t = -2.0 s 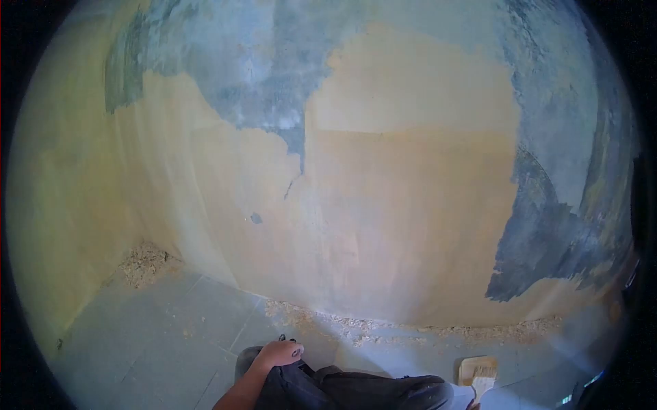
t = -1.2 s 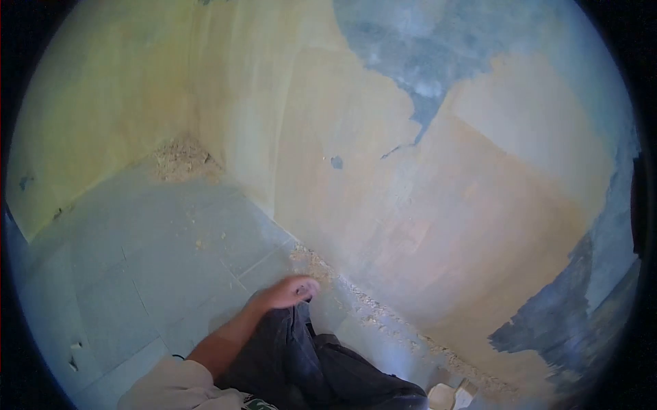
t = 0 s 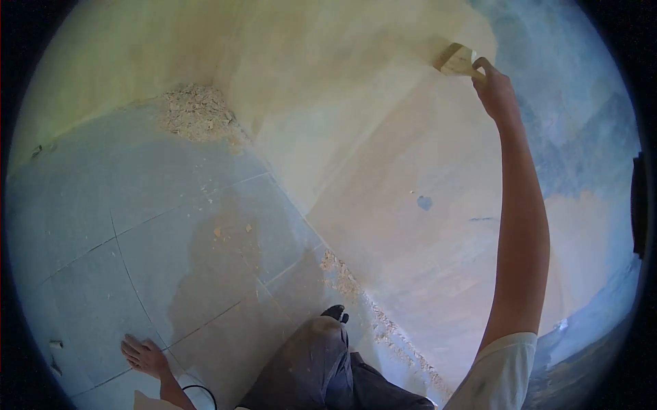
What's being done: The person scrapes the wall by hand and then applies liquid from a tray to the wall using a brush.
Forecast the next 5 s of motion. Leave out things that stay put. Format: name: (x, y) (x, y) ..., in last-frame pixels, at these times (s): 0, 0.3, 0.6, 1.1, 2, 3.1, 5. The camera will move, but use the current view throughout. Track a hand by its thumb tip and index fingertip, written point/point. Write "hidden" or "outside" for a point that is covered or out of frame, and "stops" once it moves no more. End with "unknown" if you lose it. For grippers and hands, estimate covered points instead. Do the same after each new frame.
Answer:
wide wooden paintbrush with red tip: (460, 63) (459, 63) (456, 63) (477, 85) (523, 135) (564, 214) hidden
right hand: (476, 76)/(477, 64) (474, 81)/(475, 68) (470, 78)/(470, 67) (495, 103)/(494, 91) (536, 154)/(539, 142) (572, 238)/(575, 227) unknown

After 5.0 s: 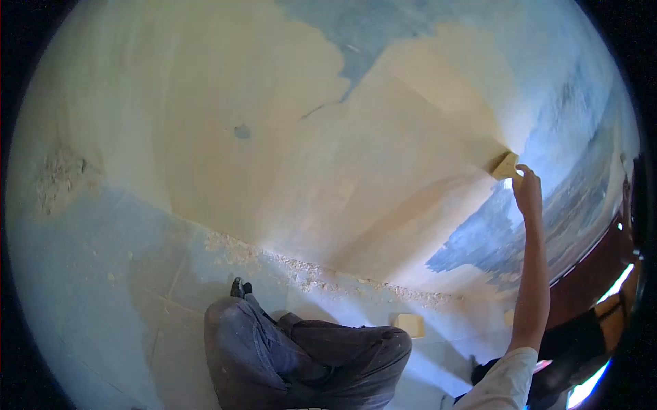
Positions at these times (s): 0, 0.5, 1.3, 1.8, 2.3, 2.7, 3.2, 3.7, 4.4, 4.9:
wide wooden paintbrush with red tip: hidden (439, 92) (357, 22) (488, 162) (463, 277) (442, 327) (433, 324) (426, 323) (430, 325) (409, 343)

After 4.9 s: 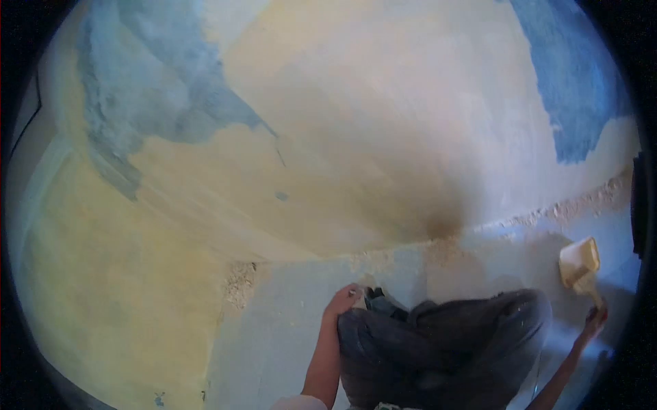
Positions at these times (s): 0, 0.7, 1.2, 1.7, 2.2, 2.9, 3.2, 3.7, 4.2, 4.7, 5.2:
wide wooden paintbrush with red tip: (586, 284) (583, 284) (580, 282) (581, 274) (582, 276) (583, 277) (574, 269) (525, 228) (475, 222) (489, 217) (483, 224)
yellow rectangular tray: (578, 260) (578, 260) (578, 260) (578, 260) (578, 260) (565, 262) (539, 267) (479, 252) (439, 248) (431, 246) (390, 291)
left hand: (362, 293)/(359, 287) (360, 294)/(361, 285) (360, 293)/(360, 287) (360, 294)/(362, 288) (512, 270)/(513, 272) (551, 257)/(548, 262) (521, 259)/(517, 261) (455, 248)/(454, 250) (417, 243)/(419, 249) (407, 247)/(407, 253) (366, 294)/(366, 298)
right hand: (605, 304)/(603, 299) (587, 319)/(585, 310) (585, 309)/(584, 301) (591, 300)/(588, 293) (590, 304)/(587, 293) (591, 306)/(587, 293) (588, 293)/(582, 281) (555, 231)/(543, 228) (502, 208)/(493, 214) (513, 201)/(504, 208) (507, 209)/(497, 216)

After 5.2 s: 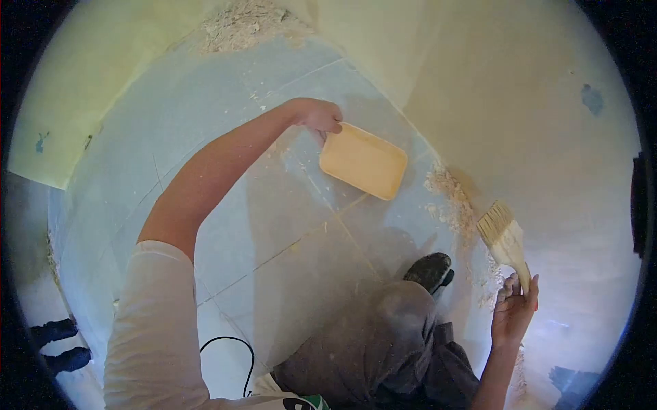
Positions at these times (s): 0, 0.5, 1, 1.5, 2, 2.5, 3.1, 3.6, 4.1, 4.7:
wide wooden paintbrush with red tip: (508, 246) (495, 224) (469, 193) (396, 127) outside outside hidden hidden hidden hidden
yellow rectangular tray: (363, 160) (307, 145) (298, 125) stops
left hand: (337, 132)/(332, 137) (289, 118)/(290, 123) (275, 88)/(276, 86) (125, 194)/(119, 188) (124, 189)/(117, 182) (124, 192)/(115, 181) (136, 181)/(127, 172) (137, 184)/(130, 176) (169, 5)/outside (265, 24)/(282, 16)
right hand: (536, 277)/(522, 264) (528, 257)/(511, 248) (503, 244)/(488, 228) (435, 93)/(429, 101) outside unknown

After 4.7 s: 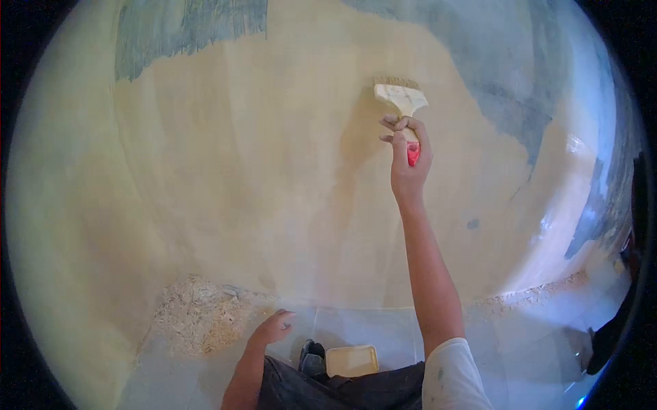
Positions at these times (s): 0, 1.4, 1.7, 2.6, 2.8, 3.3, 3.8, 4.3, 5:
wide wooden paintbrush with red tip: (401, 99) (334, 270) (334, 267) (405, 122) (403, 135) (391, 213) (394, 194) hidden hidden
left hand: (291, 326)/(295, 314) (325, 301)/(335, 300) (339, 288)/(341, 285) (398, 159)/(396, 128) (403, 171)/(399, 140) (391, 242)/(389, 218) (385, 225)/(382, 205) (404, 258)/(402, 262) (390, 244)/(396, 232)
right hand: (400, 133)/(396, 125) (341, 313)/(343, 302) (339, 315)/(359, 289) (332, 321)/(340, 302) (332, 320)/(340, 301) (328, 325)/(336, 306) (323, 327)/(330, 308) (317, 313)/(316, 303) (316, 299)/(315, 295)

